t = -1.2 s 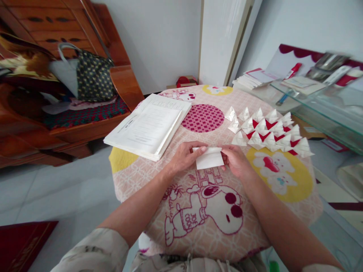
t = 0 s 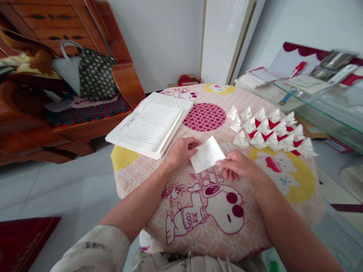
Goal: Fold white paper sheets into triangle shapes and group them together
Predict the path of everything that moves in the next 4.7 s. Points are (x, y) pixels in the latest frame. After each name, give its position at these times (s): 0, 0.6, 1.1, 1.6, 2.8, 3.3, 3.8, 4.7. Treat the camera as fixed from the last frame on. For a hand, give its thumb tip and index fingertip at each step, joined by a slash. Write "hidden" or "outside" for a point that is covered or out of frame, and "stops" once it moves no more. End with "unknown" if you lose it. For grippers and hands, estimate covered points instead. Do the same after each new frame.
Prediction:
left hand: (196, 151)/(201, 146) (197, 148)/(204, 146) (187, 164)/(207, 160) (194, 164)/(209, 161) (203, 154)/(201, 155) (203, 154)/(201, 155) (203, 154)/(202, 154) (201, 153)/(201, 150)
right hand: (214, 164)/(220, 171) (214, 159)/(208, 158) (216, 161)/(205, 163) (220, 160)/(209, 162) unknown

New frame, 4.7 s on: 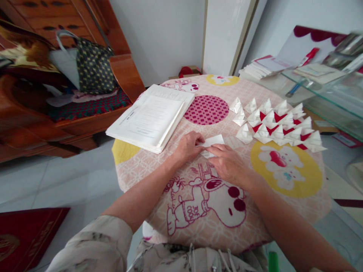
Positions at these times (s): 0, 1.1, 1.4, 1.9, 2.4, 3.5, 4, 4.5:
small white paper sheet: (212, 144) (207, 146) (208, 146) (211, 143) (211, 147) (209, 152) (206, 151) (206, 150)
left hand: (203, 147)/(203, 144) (191, 148)/(200, 140) (193, 144)/(204, 143) (200, 148)/(206, 147) (200, 148)/(206, 147) (202, 164)/(208, 168) (200, 165)/(208, 170) (202, 167)/(211, 170)
right hand: (213, 163)/(210, 168) (214, 163)/(212, 168) (214, 163)/(212, 169) (209, 161)/(206, 162) (217, 161)/(216, 166) (219, 156)/(220, 160) (214, 152)/(216, 160) (214, 152)/(216, 159)

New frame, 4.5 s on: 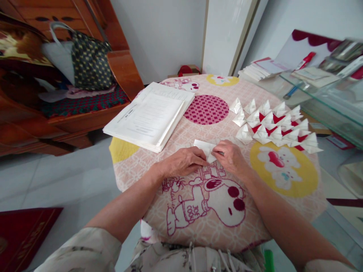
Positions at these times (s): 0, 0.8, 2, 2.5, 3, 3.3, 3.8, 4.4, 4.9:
left hand: (202, 166)/(211, 169) (200, 169)/(211, 170) (201, 170)/(209, 169) (204, 172)/(206, 171) (205, 171)/(206, 171) (205, 171)/(207, 170) (207, 168)/(213, 164) (208, 168)/(211, 164) (208, 168)/(214, 161)
right hand: (214, 152)/(215, 159) (214, 151)/(215, 156) (214, 150)/(214, 155) (219, 149)/(217, 152) (217, 156)/(217, 156) (229, 150)/(227, 151) (222, 148)/(224, 146) (221, 151)/(222, 144) (221, 151)/(220, 147)

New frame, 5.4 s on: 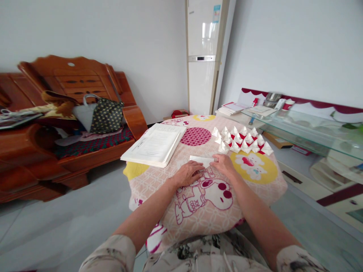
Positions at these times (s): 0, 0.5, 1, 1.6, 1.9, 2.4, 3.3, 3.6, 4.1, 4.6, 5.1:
right hand: (211, 163)/(212, 157) (217, 162)/(215, 161) (215, 161)/(213, 161) (208, 160)/(208, 163) (207, 161)/(206, 164) (207, 163)/(205, 168) (206, 165)/(203, 166) (204, 166)/(202, 168) (205, 166)/(205, 171) (208, 161)/(206, 163) (208, 164)/(208, 164)

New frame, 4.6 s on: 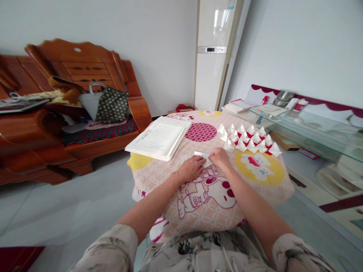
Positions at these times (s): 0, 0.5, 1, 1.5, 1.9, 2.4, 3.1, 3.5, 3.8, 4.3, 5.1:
left hand: (203, 168)/(206, 162) (203, 169)/(205, 164) (204, 168)/(207, 163) (197, 159)/(195, 161) (199, 158)/(200, 149) (202, 160)/(201, 159) (197, 159)/(195, 162) (198, 156)/(198, 156) (202, 160)/(197, 162) (197, 155)/(193, 158) (200, 169)/(202, 171)
right hand: (212, 158)/(210, 160) (212, 160)/(212, 161) (214, 155)/(212, 157) (214, 159)/(217, 155) (215, 161)/(218, 163) (209, 159)/(211, 161) (208, 159)/(209, 161) (212, 158)/(212, 160) (209, 160)/(209, 161) (217, 152)/(217, 153) (215, 167)/(212, 169)

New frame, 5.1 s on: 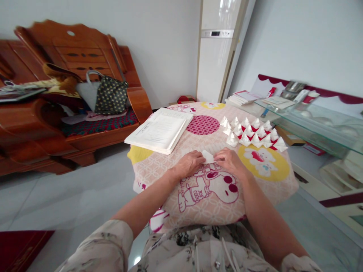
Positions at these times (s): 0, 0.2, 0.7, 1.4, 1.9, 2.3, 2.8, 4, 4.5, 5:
left hand: (201, 163)/(204, 165) (202, 164)/(203, 165) (197, 160)/(198, 162) (198, 157)/(195, 159) (197, 158)/(195, 159) (197, 158)/(195, 159) (196, 158)/(195, 159) (200, 162)/(209, 163) (199, 162)/(208, 162) (197, 160)/(205, 160)
right hand: (216, 161)/(214, 163) (215, 163)/(214, 167) (216, 160)/(216, 163) (215, 157)/(216, 160) (214, 157)/(215, 160) (214, 157)/(215, 160) (214, 157)/(215, 160) (212, 159)/(209, 160) (223, 159)/(221, 160) (209, 159)/(209, 159)

